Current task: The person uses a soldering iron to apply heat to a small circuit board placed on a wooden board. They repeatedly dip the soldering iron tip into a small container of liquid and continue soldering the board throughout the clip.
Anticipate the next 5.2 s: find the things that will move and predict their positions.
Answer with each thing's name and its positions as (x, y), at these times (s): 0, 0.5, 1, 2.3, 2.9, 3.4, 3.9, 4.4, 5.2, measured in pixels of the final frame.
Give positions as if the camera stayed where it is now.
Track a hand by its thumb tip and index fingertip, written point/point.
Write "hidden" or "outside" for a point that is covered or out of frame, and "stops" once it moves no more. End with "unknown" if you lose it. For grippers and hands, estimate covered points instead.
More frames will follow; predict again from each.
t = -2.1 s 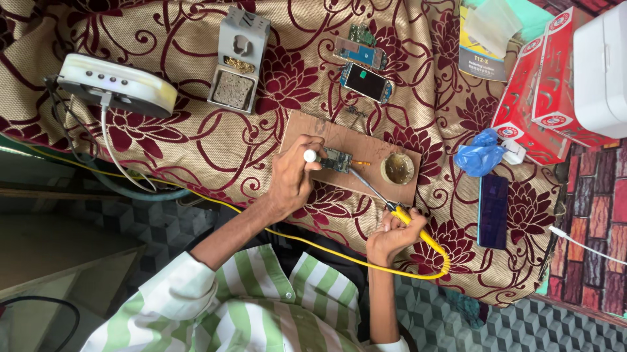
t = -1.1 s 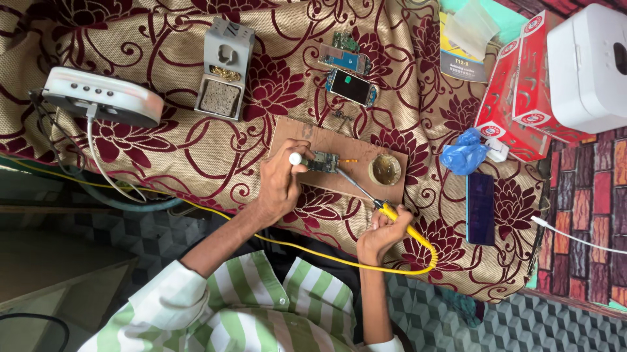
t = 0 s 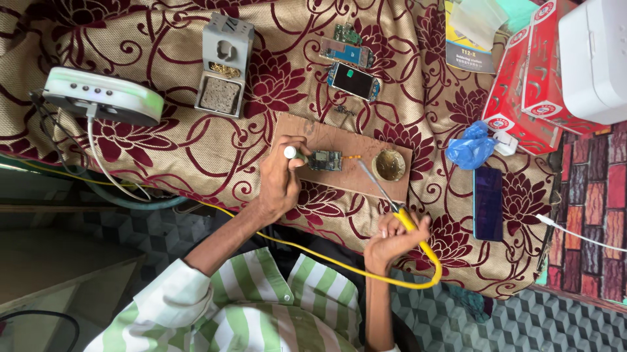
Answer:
yellow soldering iron: (403, 217) (389, 232) (391, 225) (387, 191) (383, 182) (395, 189) (387, 198) (410, 187) (449, 223)
green screwdriver with white cap: (295, 154) (289, 152) (286, 156) (304, 163) stops
small dark circuit board: (325, 160) (323, 159) (323, 164) (330, 158) hidden hidden hidden (338, 169) (344, 157)
left hand: (298, 153)/(302, 148) (299, 154)/(300, 149) (299, 154)/(300, 149) (278, 172)/(302, 163) (363, 202)/(396, 156) (399, 209)/(419, 195) (364, 200)/(391, 198) (335, 186)/(316, 145) (322, 161)/(332, 136)
right hand: (429, 221)/(404, 231) (410, 243)/(392, 245) (408, 229)/(396, 239) (388, 186)/(398, 184) (375, 180)/(389, 174) (376, 193)/(398, 168) (373, 197)/(393, 178) (416, 204)/(428, 194) (470, 263)/(474, 247)

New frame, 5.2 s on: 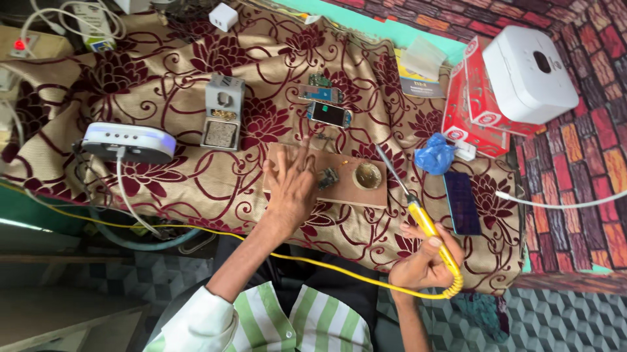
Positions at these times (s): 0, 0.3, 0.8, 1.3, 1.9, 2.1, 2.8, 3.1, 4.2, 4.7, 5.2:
yellow soldering iron: (416, 210) (406, 215) (412, 220) (415, 226) (397, 208) (392, 206) (389, 210) (386, 211) (379, 198) (374, 199) (367, 201)
green screwdriver with white cap: (288, 170) (288, 170) (288, 170) (288, 170) (288, 170) (288, 170) (307, 160) (308, 161) (303, 179) (300, 184) (298, 185)
left hand: (310, 185)/(314, 161) (292, 196)/(303, 175) (284, 175)/(310, 175) (300, 193)/(316, 171) (274, 213)/(285, 196) (269, 212)/(286, 195) (298, 167)/(305, 165) (298, 168)/(306, 166) (295, 183)/(302, 181) (301, 188)/(306, 186) (301, 190)/(304, 187)
right hand: (438, 238)/(442, 227) (439, 238)/(431, 227) (445, 245)/(437, 234) (455, 250)/(438, 236) (434, 217)/(415, 211) (428, 214)/(409, 210) (426, 218)/(405, 216) (424, 217)/(404, 214) (413, 208)/(397, 201) (408, 205)/(392, 201) (401, 204)/(386, 204)

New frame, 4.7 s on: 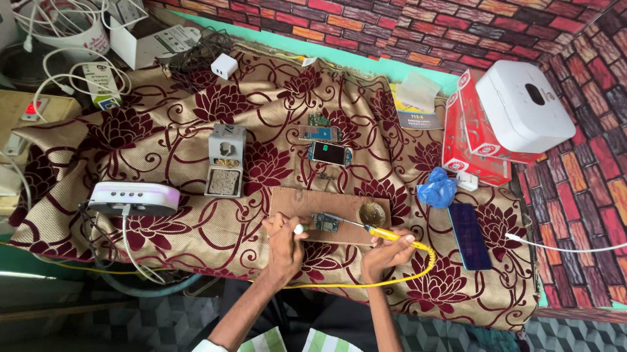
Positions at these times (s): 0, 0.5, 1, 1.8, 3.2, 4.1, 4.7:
yellow soldering iron: (378, 232) (372, 235) (344, 208) (344, 196) (354, 200) (352, 213) (368, 220)
green screwdriver with white cap: (302, 228) (302, 230) (299, 226) (295, 225) (292, 216) (301, 222) (297, 215)
left hand: (304, 226)/(309, 223) (304, 227)/(307, 224) (300, 227)/(306, 220) (295, 226)/(298, 219) (289, 215)/(290, 218) (293, 229)/(304, 223) (287, 225)/(303, 215)
right hand: (413, 238)/(396, 233) (406, 238)/(391, 237) (351, 196)/(356, 204) (347, 188)/(358, 190) (362, 189)/(367, 196) (360, 209)/(363, 209) (385, 218)/(383, 223)

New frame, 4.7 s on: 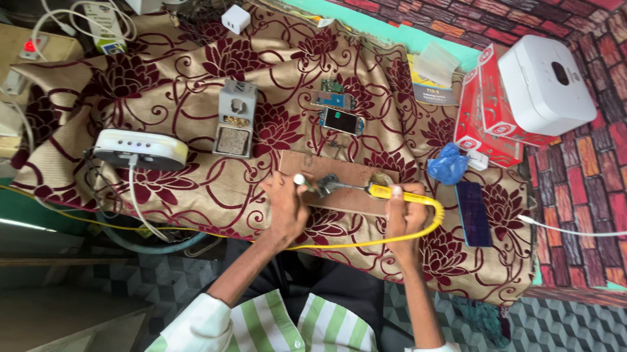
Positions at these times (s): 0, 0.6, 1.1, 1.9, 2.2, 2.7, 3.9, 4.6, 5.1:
yellow soldering iron: (378, 191) (372, 197) (384, 208) (399, 222) (397, 220) (395, 221) (370, 233) (398, 231) (412, 224)
left hand: (295, 192)/(311, 183) (301, 178)/(310, 174) (302, 180)/(313, 173) (299, 197)/(314, 180) (299, 184)/(307, 176) (300, 188)/(310, 177) stops
right hand: (396, 190)/(393, 194) (384, 196)/(387, 206) (399, 216)/(396, 218) (429, 226)/(408, 226) (427, 227)/(409, 227) (424, 220)/(411, 225) (375, 256)/(374, 238) (396, 239)/(405, 235) (429, 235)/(419, 227)

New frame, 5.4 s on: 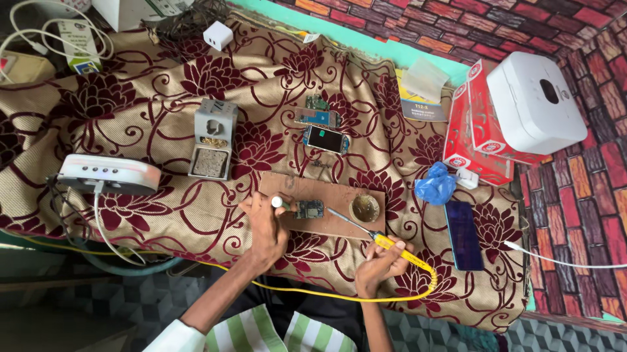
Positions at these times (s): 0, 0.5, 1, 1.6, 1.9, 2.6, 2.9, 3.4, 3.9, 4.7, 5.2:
yellow soldering iron: (383, 241) (370, 240) (374, 244) (372, 244) (373, 243) (372, 250) stops
left hand: (276, 217)/(291, 203) (278, 218)/(292, 205) (276, 222)/(288, 207) (274, 218)/(290, 209) (275, 222)/(285, 208) (279, 209)/(278, 205) (280, 209)/(279, 206) (277, 210)/(276, 206) (274, 213)/(282, 207) stops
right hand: (404, 244)/(391, 244) (388, 241)/(377, 239) (394, 247)/(383, 244) (392, 246)/(382, 242) (394, 247)/(381, 243) (396, 253)/(380, 249) (400, 257)/(384, 250) (398, 258)/(382, 252) (401, 254)/(386, 252) (396, 253)/(383, 249) (403, 253)/(387, 250)

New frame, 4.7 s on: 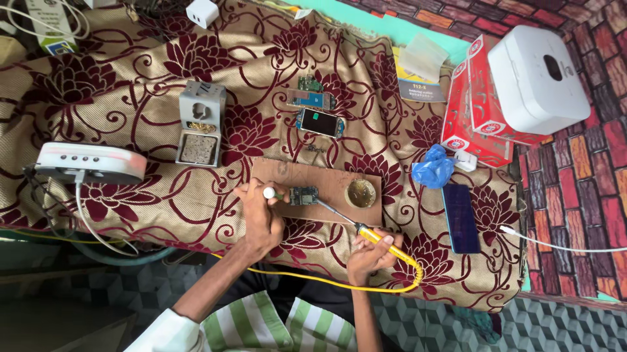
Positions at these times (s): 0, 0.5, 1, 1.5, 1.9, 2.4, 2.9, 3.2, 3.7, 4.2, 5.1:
yellow soldering iron: (367, 232) (371, 233) (377, 232) (371, 229) (369, 231) (350, 203) (333, 194) (347, 194) (365, 221) (381, 228) (383, 224)
green screwdriver with white cap: (274, 195) (273, 192) (275, 193) (278, 192) (279, 193) (281, 193) (275, 189) (276, 185) (272, 182) stops
left hand: (271, 204)/(280, 193) (269, 203)/(278, 192) (272, 200)/(282, 195) (275, 208)/(285, 194) (275, 207)/(286, 195) (276, 209)/(287, 195) (274, 199)/(281, 192) (273, 200)/(280, 187) (268, 192)/(277, 182) stops
right hand: (391, 236)/(379, 232) (398, 236)/(383, 233) (401, 237)/(385, 231) (397, 235)/(381, 229) (393, 232)/(379, 233) (363, 194)/(361, 202) (334, 191)/(341, 188) (345, 186)/(355, 194) (370, 210)/(376, 228) (401, 226)/(402, 226) (400, 224)/(405, 220)

